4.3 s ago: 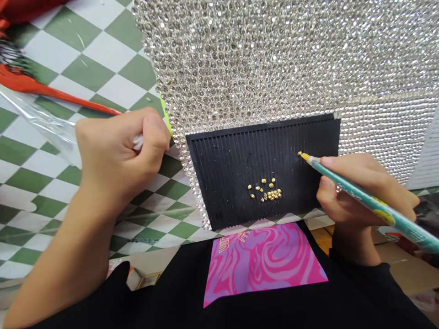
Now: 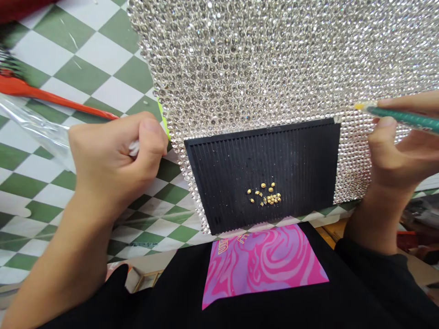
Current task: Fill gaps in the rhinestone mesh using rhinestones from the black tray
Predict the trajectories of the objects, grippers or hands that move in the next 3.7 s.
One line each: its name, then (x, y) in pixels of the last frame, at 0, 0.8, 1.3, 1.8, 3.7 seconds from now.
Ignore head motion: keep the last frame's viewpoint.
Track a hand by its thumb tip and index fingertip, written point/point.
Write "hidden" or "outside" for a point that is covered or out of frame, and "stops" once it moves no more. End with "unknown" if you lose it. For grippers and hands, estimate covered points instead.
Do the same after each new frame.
green rhinestone picker pen with yellow tip: (401, 116) (365, 226) (357, 239) (357, 245) (410, 107)
right hand: (376, 119)/(377, 106) (306, 198)/(295, 192) (293, 202)/(285, 197) (294, 205)/(284, 205) (396, 108)/(384, 99)

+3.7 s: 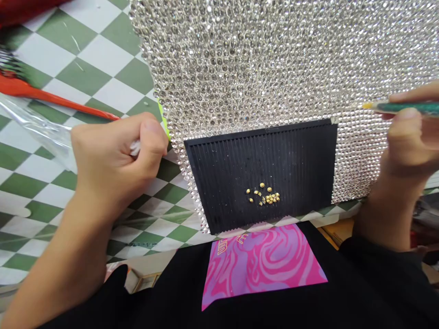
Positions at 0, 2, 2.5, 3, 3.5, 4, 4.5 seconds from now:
green rhinestone picker pen with yellow tip: (405, 108) (357, 257) (357, 261) (358, 267) (360, 261) (364, 253) (363, 255)
right hand: (391, 109)/(379, 100) (298, 214)/(288, 211) unknown

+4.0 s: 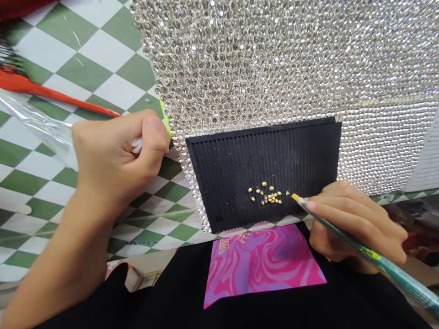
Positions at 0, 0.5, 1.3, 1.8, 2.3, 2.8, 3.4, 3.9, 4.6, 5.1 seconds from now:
green rhinestone picker pen with yellow tip: (368, 253) (368, 256) (367, 260) (377, 230) (410, 110) (406, 111) (371, 232) (364, 256) (360, 259) (367, 257)
small gold-backed rhinestone: (287, 194) (287, 194) (290, 193) (306, 185) hidden hidden hidden hidden hidden hidden

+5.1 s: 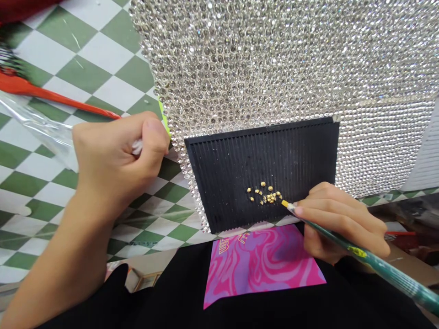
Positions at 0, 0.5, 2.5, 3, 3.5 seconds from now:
green rhinestone picker pen with yellow tip: (365, 256) (362, 252) hidden (408, 111) (381, 215)

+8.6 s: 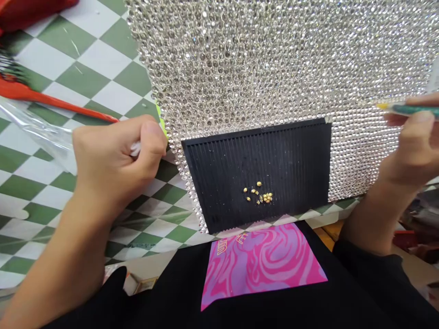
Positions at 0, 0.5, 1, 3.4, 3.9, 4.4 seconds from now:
green rhinestone picker pen with yellow tip: hidden hidden (358, 252) (379, 205) (354, 253) (352, 255)

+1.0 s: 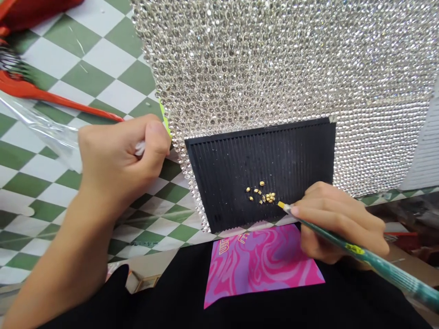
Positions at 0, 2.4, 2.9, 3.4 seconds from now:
green rhinestone picker pen with yellow tip: (362, 253) (384, 206) (358, 255) (356, 256)
right hand: (298, 218)/(291, 217) (337, 203)/(323, 194) (293, 214)/(284, 212) (287, 212)/(279, 210)

